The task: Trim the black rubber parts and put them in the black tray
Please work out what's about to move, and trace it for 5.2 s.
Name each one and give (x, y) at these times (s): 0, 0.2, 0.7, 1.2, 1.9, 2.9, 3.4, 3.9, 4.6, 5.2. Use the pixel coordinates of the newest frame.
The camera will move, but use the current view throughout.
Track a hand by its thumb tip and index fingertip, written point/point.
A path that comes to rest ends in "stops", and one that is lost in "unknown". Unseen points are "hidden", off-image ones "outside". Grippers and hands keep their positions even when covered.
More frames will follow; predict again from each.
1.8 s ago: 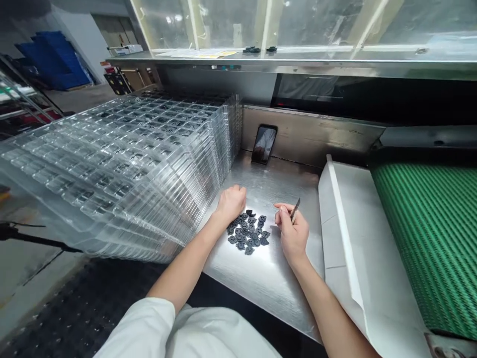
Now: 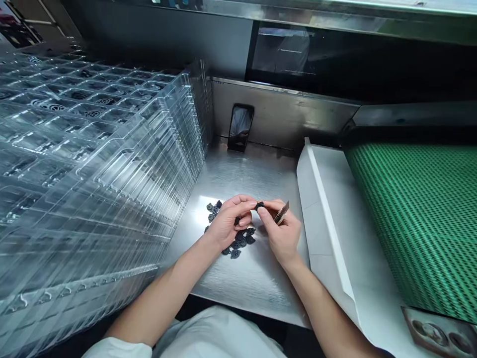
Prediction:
small trimming knife: (281, 213) (286, 210) (284, 206) (286, 210) (276, 215) (263, 208) (262, 208) (264, 207) (274, 221) (245, 229)
black rubber part: (259, 206) (261, 207) (262, 207) (260, 204) (257, 204) (253, 200) (254, 200) (254, 201) (239, 202) hidden
black rubber part: (237, 221) (240, 222) hidden hidden hidden (238, 221) (239, 221) (239, 221) (234, 218) (250, 211)
left hand: (258, 202)/(252, 205) (259, 203)/(254, 207) (263, 213)/(265, 202) (262, 205)/(267, 200) (258, 205)/(263, 200) (252, 201)/(259, 196) (253, 201)/(259, 196) (253, 202)/(259, 197) (243, 191)/(244, 197) (245, 192)/(245, 201)
right hand: (260, 208)/(258, 207) (263, 207)/(260, 208) (265, 207)/(263, 208) (263, 208)/(261, 215) (269, 211)/(258, 214) (264, 209)/(262, 219) (263, 209)/(261, 219) (263, 208)/(262, 219) (260, 214)/(257, 216) (244, 219)/(237, 215)

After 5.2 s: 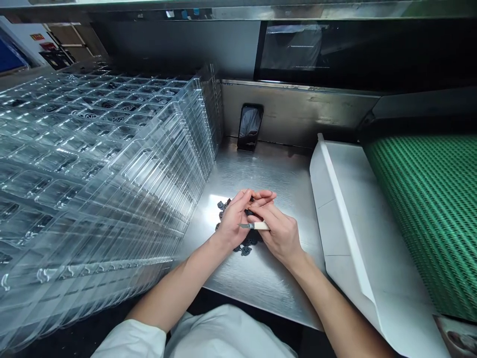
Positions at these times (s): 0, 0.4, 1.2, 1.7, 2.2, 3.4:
small trimming knife: (256, 226) (295, 210) (294, 209) (291, 211) (270, 203) (266, 204)
black rubber part: (261, 209) (272, 204) (270, 204) (268, 200) (262, 196) (259, 194)
left hand: (255, 190)/(255, 198) (262, 199)/(265, 198) (270, 201)/(276, 198) (267, 201)/(273, 194) (263, 198)/(266, 188) (259, 195)/(264, 187)
right hand: (254, 216)/(247, 212) (279, 204)/(272, 214) (275, 203)/(271, 214) (275, 202)/(272, 210) (273, 204)/(268, 213) (272, 204)/(270, 215)

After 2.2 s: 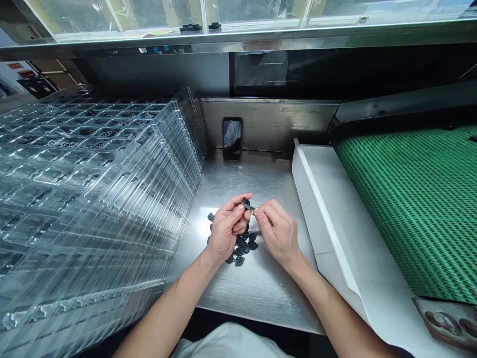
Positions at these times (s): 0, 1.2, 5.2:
left hand: (246, 206)/(250, 196) (242, 204)/(248, 195) (46, 90)/(79, 104)

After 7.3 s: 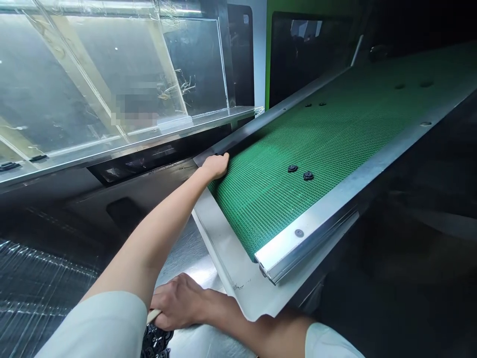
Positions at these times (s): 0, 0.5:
left hand: (224, 166)/(225, 162) (217, 150)/(217, 152)

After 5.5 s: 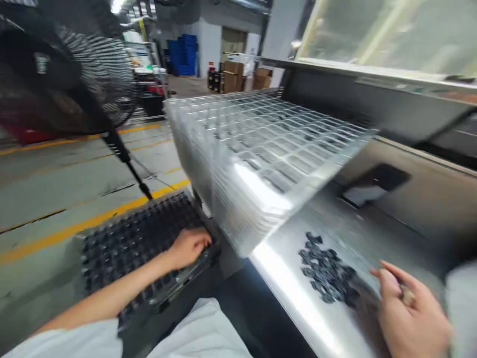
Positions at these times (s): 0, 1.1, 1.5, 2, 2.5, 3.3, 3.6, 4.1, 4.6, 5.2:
small trimming knife: (405, 293) (434, 313) (447, 323) (453, 326) (447, 318) (463, 330) (451, 322) outside (449, 311) (426, 289)
black rubber part: hidden (403, 280) (430, 287) (417, 287) (409, 286) (423, 290) (413, 283) (427, 286) (426, 277) (422, 272)
left hand: (205, 242)/(211, 247) (405, 286)/(404, 282) (435, 283)/(418, 280) (452, 284)/(409, 281) (446, 288)/(410, 288) (446, 288)/(425, 292) (436, 280)/(422, 279) (450, 292)/(436, 291) (434, 279)/(430, 279) (430, 273)/(426, 271)

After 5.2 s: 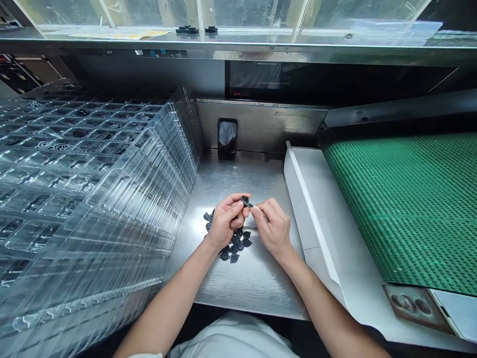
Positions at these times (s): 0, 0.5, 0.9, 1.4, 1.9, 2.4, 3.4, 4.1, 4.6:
small trimming knife: (255, 207) (254, 208) (255, 208) (256, 207) (256, 208) (257, 207) (272, 211) (243, 226) (252, 216)
black rubber part: (245, 201) (243, 200) (244, 200) (245, 200) (244, 201) (245, 201) (252, 206) (235, 198) (235, 197)
left hand: (244, 202)/(250, 195) (242, 201)/(249, 196) (242, 200)/(249, 196) (243, 201)/(250, 196) (243, 201)/(251, 197) (243, 201)/(251, 197) (252, 207)/(258, 204) (235, 196)/(239, 198) (234, 196)/(239, 197)
right hand: (254, 208)/(253, 215) (253, 208)/(254, 215) (253, 208)/(254, 215) (253, 207)/(254, 215) (254, 208)/(254, 215) (254, 207)/(254, 216) (255, 207)/(254, 217) (239, 220)/(234, 212) (248, 213)/(241, 213)

